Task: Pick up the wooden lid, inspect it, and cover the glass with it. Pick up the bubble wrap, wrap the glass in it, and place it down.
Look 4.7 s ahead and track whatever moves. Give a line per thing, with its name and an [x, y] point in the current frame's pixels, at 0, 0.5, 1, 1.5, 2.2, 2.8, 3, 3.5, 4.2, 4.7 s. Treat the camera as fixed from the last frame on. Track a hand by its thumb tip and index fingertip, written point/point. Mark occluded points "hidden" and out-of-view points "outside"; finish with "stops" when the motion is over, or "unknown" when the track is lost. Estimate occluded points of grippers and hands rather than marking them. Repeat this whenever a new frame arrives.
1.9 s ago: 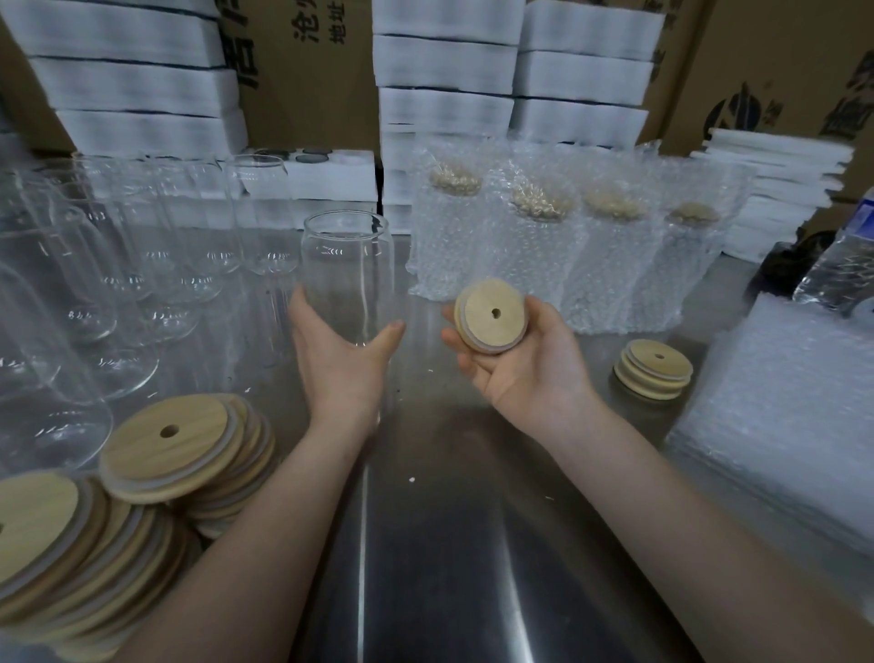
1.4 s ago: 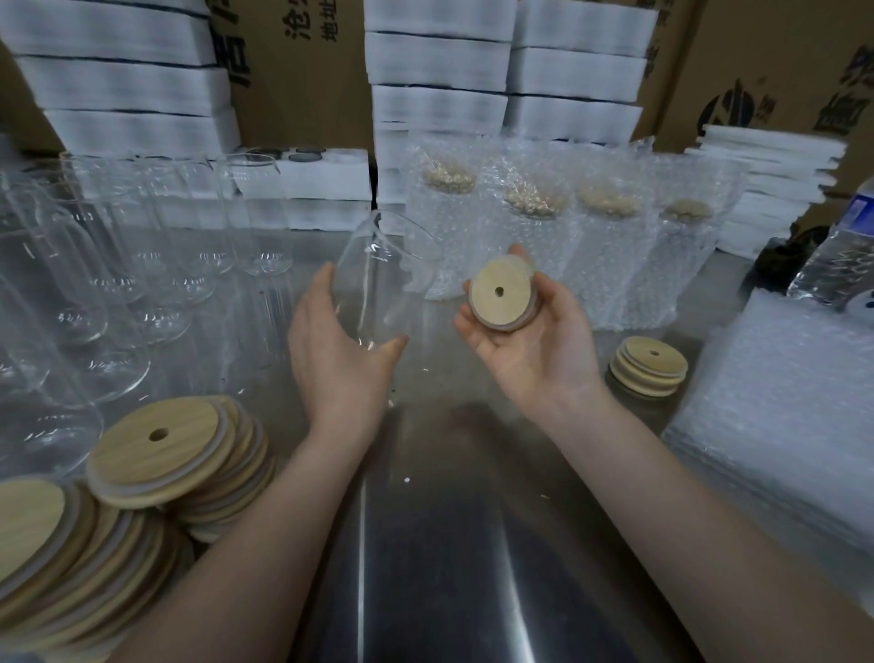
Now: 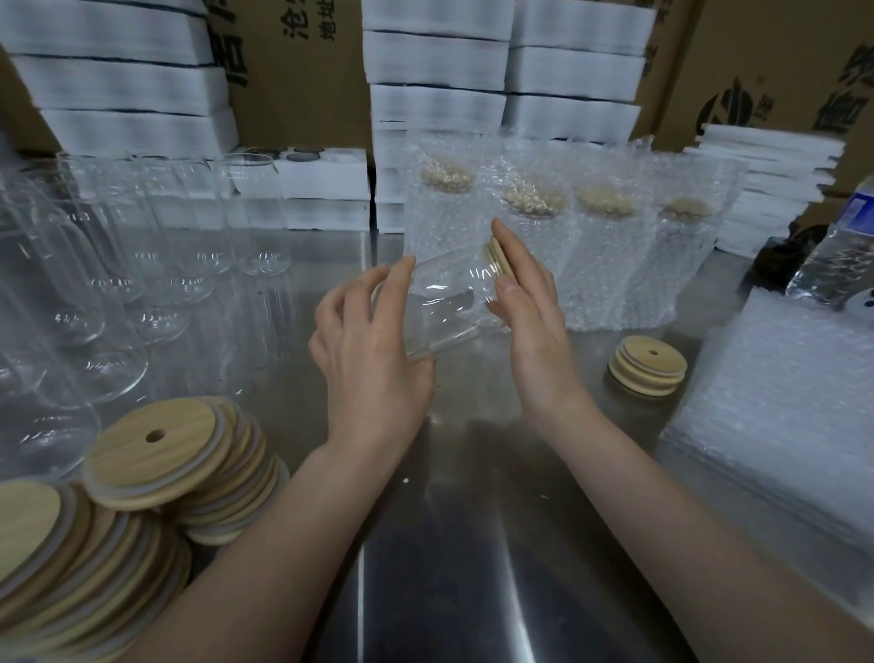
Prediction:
round wooden lid: [501, 262] [502, 261] [454, 231] [382, 227] [359, 225] stops
clear drinking glass: [434, 303] [436, 302] [424, 301] [382, 303] [362, 308] stops
bubble wrap pouch: [787, 391] [787, 391] [787, 391] [787, 391] [731, 385] [582, 358] [541, 362] [525, 358] [495, 375] [486, 378]
left hand: [422, 353]/[399, 256] [418, 359]/[400, 255] [457, 342]/[376, 270] [428, 326]/[342, 286] [410, 308]/[293, 235] [537, 401]/[521, 382] [506, 382]/[514, 385] [482, 339]/[465, 359] [478, 347]/[447, 372] [483, 360]/[460, 334]
right hand: [498, 275]/[495, 218] [496, 276]/[491, 218] [515, 266]/[516, 222] [705, 314]/[722, 285] [739, 304]/[752, 263] [575, 280]/[563, 236] [543, 274]/[543, 235] [434, 381]/[438, 314] [486, 331]/[481, 320] [446, 341]/[464, 316]

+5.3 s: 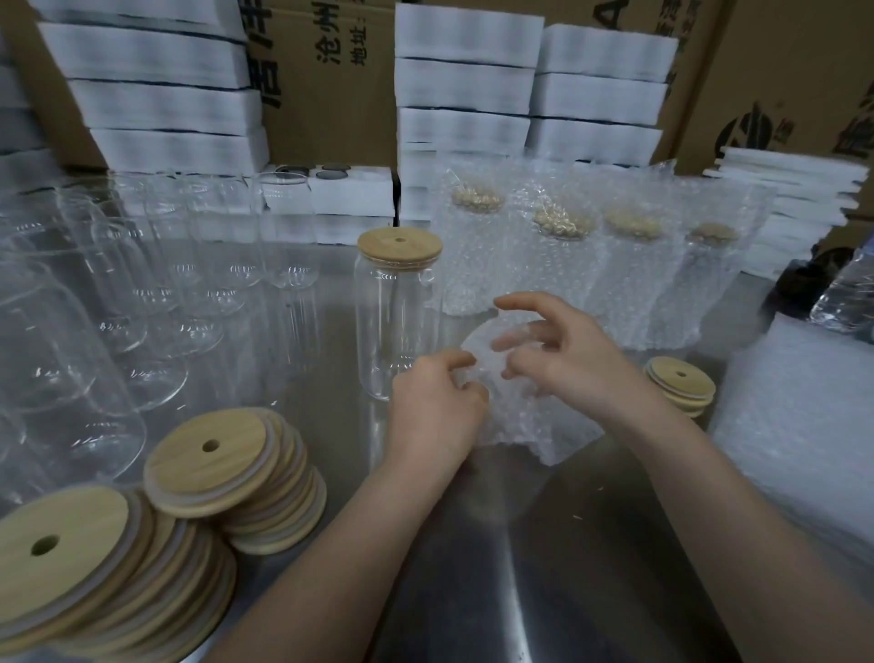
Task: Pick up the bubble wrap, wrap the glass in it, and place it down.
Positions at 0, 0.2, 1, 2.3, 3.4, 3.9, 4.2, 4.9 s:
round wooden lid: [400, 246] [400, 246] [400, 246] [578, 205] [638, 233] [625, 224] [641, 243] [560, 237]
clear drinking glass: [399, 325] [399, 325] [399, 325] [499, 299] [539, 290] [532, 291] [549, 295] [500, 298]
bubble wrap pouch: [526, 396] [527, 399] [532, 390] [511, 400] [512, 379] [484, 373] [492, 364] [482, 326]
left hand: [472, 377]/[481, 349] [503, 384]/[488, 388] [464, 401]/[477, 350] [438, 343]/[453, 356] [484, 373]/[470, 311] [448, 325]/[438, 315] [479, 350]/[479, 297] [519, 348]/[444, 244]
right hand: [499, 353]/[488, 305] [469, 374]/[478, 307] [446, 290]/[451, 226] [560, 206]/[526, 211] [597, 217]/[637, 230] [568, 219]/[631, 219] [589, 225]/[642, 238] [503, 252]/[567, 230]

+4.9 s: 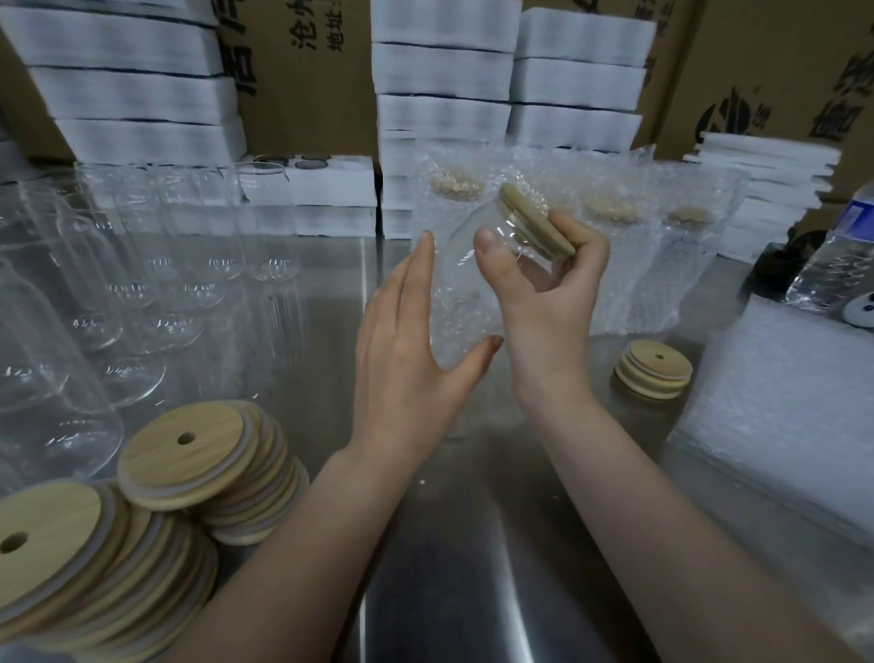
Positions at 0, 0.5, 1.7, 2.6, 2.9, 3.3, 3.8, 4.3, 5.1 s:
round wooden lid: [535, 221] [514, 218] [497, 226] [470, 244] [462, 247] [458, 252] [462, 261] [462, 261] [450, 242]
clear drinking glass: [478, 284] [475, 287] [466, 300] [460, 325] [457, 327] [456, 334] [460, 341] [460, 340] [448, 326]
left hand: [497, 334]/[420, 231] [515, 336]/[402, 206] [505, 339]/[459, 273] [487, 361]/[447, 290] [478, 348]/[445, 285] [431, 270]/[429, 247] [404, 265]/[397, 252] [398, 272]/[414, 247] [374, 273]/[403, 254]
right hand: [478, 238]/[542, 215] [461, 243]/[527, 206] [437, 264]/[515, 214] [574, 240]/[583, 202] [524, 270]/[541, 210] [503, 250]/[489, 230] [508, 241]/[518, 230] [513, 256]/[516, 240] [441, 249]/[478, 237]

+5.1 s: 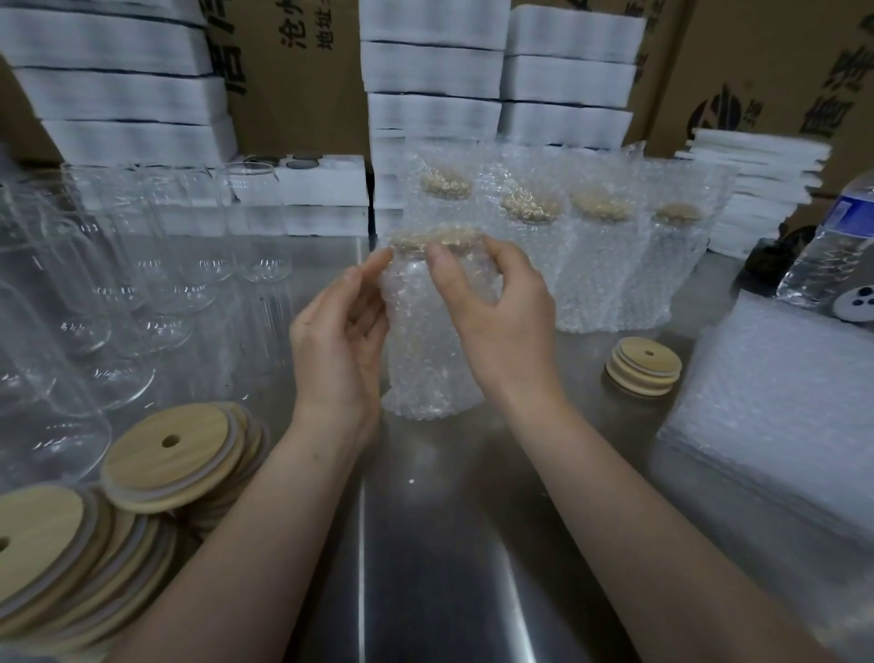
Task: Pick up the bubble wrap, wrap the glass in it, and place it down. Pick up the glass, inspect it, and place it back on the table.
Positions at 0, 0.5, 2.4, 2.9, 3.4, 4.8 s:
round wooden lid: [437, 242] [433, 233] [450, 206] stops
clear drinking glass: [437, 325] [427, 316] [449, 263] stops
bubble wrap pouch: [434, 323] [427, 312] [446, 239] stops
clear drinking glass: [258, 223] [258, 223] [258, 223] [243, 226] [279, 230] [466, 350]
right hand: [425, 249]/[466, 236] [380, 269]/[453, 218] [242, 216]/[246, 146] [251, 212]/[263, 170] [325, 205]/[344, 190] [499, 289]/[484, 252]

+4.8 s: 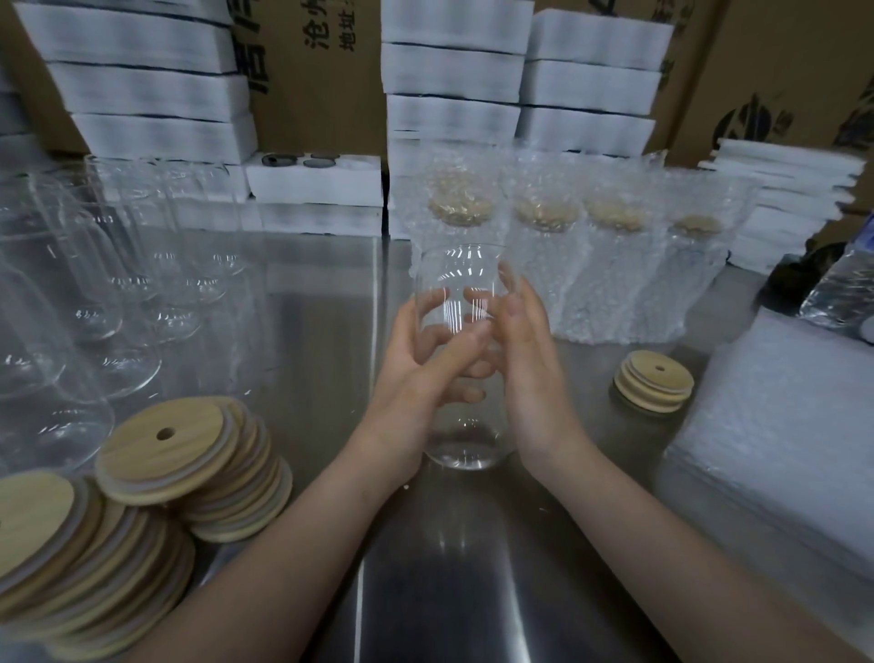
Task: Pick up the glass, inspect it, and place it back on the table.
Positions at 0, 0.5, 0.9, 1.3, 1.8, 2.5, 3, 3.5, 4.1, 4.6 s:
clear drinking glass: [464, 358] [460, 353] [469, 352] [464, 358] [469, 356] [465, 350] [471, 352] [474, 348] [469, 341] [462, 351]
left hand: [487, 336]/[458, 296] [452, 318]/[457, 318] [453, 302]/[437, 261] [499, 316]/[431, 273] [407, 294]/[447, 283] [429, 292]/[427, 285] [503, 319]/[436, 266] [411, 282]/[437, 268] [424, 273]/[437, 268] [443, 289]/[428, 268]
right hand: [503, 296]/[491, 257] [508, 288]/[473, 259] [491, 289]/[493, 276] [523, 282]/[485, 284] [505, 294]/[463, 310] [497, 287]/[451, 305] [527, 283]/[467, 299] [515, 297]/[478, 296] [522, 287]/[467, 284] [517, 286]/[470, 303]

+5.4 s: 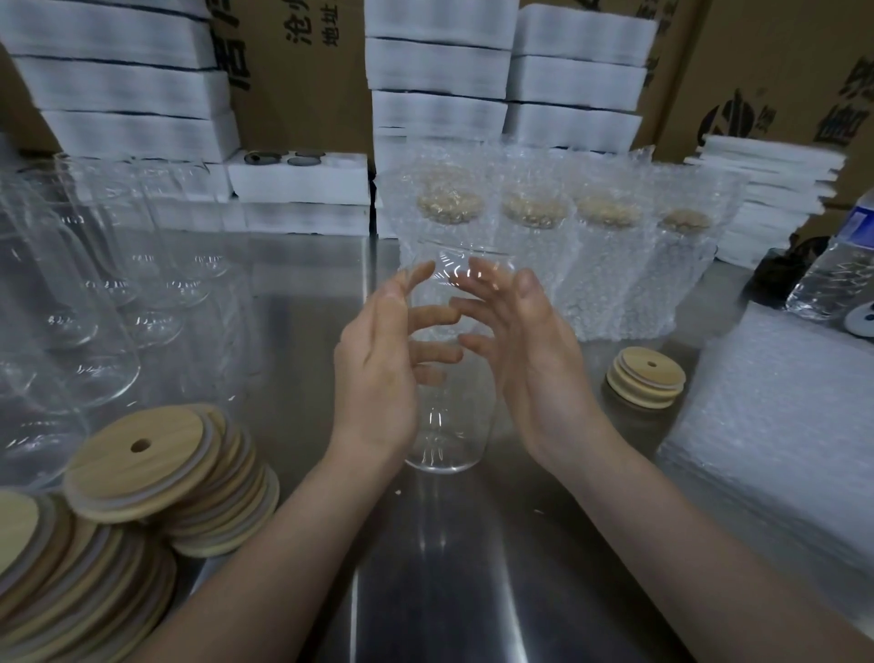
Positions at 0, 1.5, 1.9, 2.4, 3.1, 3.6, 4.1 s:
clear drinking glass: [455, 361] [437, 340] [439, 331] [435, 316] [442, 336] [460, 320] [369, 317]
left hand: [395, 278]/[436, 262] [480, 391]/[486, 285] [492, 369]/[451, 270] [495, 350]/[400, 260] [501, 371]/[448, 266] [516, 363]/[436, 254] [299, 258]/[354, 285]
right hand: [510, 259]/[463, 259] [510, 291]/[533, 290] [518, 281]/[520, 257] [485, 314]/[476, 237] [469, 315]/[516, 239] [532, 285]/[527, 254] [416, 379]/[428, 299]

